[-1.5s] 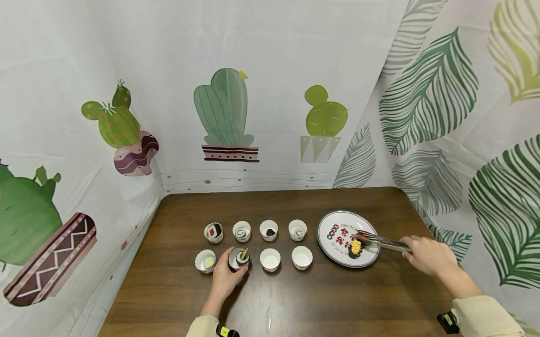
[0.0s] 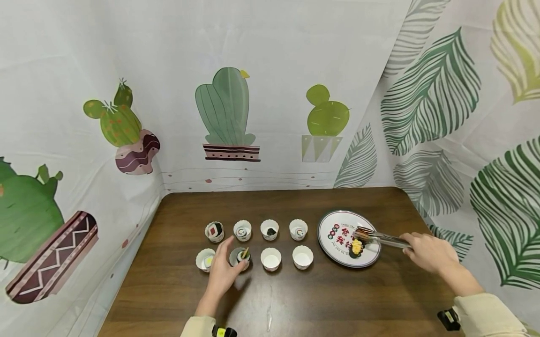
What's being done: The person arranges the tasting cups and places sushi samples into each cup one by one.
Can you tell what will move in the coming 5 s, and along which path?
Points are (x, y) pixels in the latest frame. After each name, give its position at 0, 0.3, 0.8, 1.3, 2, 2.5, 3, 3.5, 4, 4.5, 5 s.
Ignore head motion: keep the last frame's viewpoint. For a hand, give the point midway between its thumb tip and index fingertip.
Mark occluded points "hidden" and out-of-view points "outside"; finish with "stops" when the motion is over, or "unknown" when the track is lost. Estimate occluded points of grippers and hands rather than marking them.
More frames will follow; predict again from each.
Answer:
metal tongs: (386, 239) (387, 237) (385, 235) (379, 232) (372, 230) (365, 229) (355, 228) (339, 229) (325, 232) (308, 237) (299, 243)
red roe sushi: (364, 234) (364, 232) (362, 230) (356, 229) (349, 227) (342, 226) (332, 225) (317, 228) (303, 232) (285, 239) (275, 246)
left hand: (241, 250) (245, 247) (258, 246) (273, 252) (276, 256) stops
right hand: (406, 245) (406, 243) (405, 240) (399, 237) (391, 235) (385, 234) (376, 232) (362, 231) (346, 234) (329, 237) (317, 243)

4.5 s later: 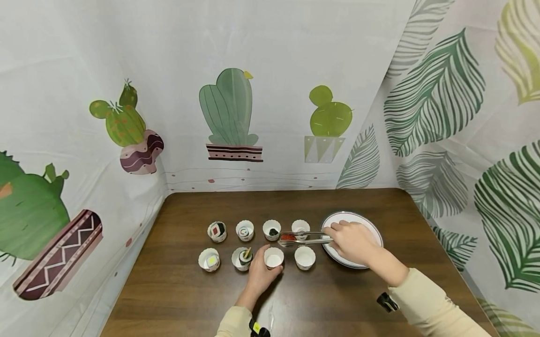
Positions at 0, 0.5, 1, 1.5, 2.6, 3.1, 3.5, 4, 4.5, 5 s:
metal tongs: (310, 238) (301, 244) (297, 248) (296, 250) (303, 246) (309, 243) (317, 241) (330, 240) (343, 240) (359, 242)
red roe sushi: (288, 240) (277, 247) (274, 251) (272, 253) (274, 259) stops
right hand: (331, 237) (319, 243) (315, 246) (314, 248) (320, 247) (325, 245) (332, 243) (347, 241) (363, 243) (380, 247)

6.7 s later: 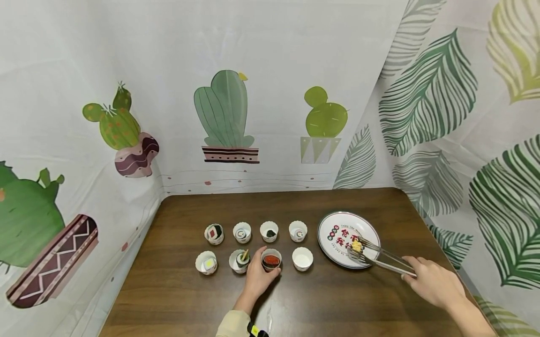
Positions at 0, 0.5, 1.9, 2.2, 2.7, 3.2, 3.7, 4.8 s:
metal tongs: (384, 258) (384, 259) (382, 259) (382, 259) (381, 257) (379, 257) (375, 254) (348, 252)
yellow corn sushi: (356, 249) (357, 249) (356, 248) (356, 247) (355, 245) (354, 245) (348, 243) (321, 242)
left hand: (274, 259) (275, 258) (287, 247) (296, 247) (304, 251) (305, 255) stops
right hand: (406, 269) (405, 270) (405, 270) (405, 269) (404, 268) (403, 267) (397, 265) (371, 259)

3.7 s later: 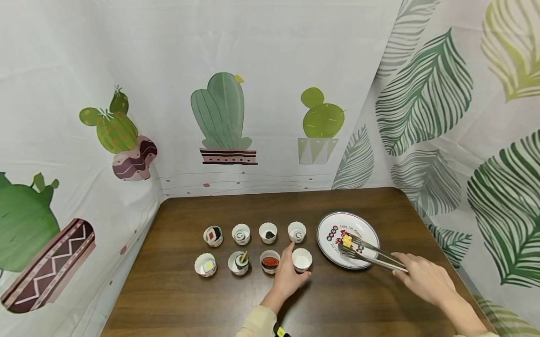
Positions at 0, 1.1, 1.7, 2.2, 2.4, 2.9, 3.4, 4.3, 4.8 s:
metal tongs: (374, 255) (346, 252) (334, 255) (331, 258) (330, 258) (329, 258) (329, 257) (341, 252) (351, 249)
yellow corn sushi: (347, 243) (320, 243) (307, 248) (304, 251) (303, 251) (302, 252) (303, 255) stops
right hand: (396, 265) (369, 259) (356, 261) (353, 263) (352, 263) (351, 264) (351, 264) (359, 260) (370, 261)

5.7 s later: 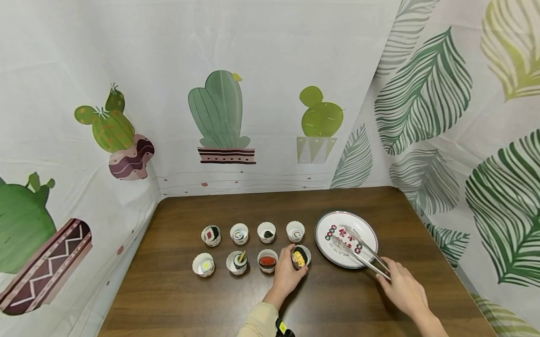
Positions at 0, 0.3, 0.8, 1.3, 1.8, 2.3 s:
metal tongs: (363, 254) (364, 254) (366, 257) (371, 260) stops
right hand: (383, 269) (385, 271) (388, 275) (391, 280) (391, 280) unknown

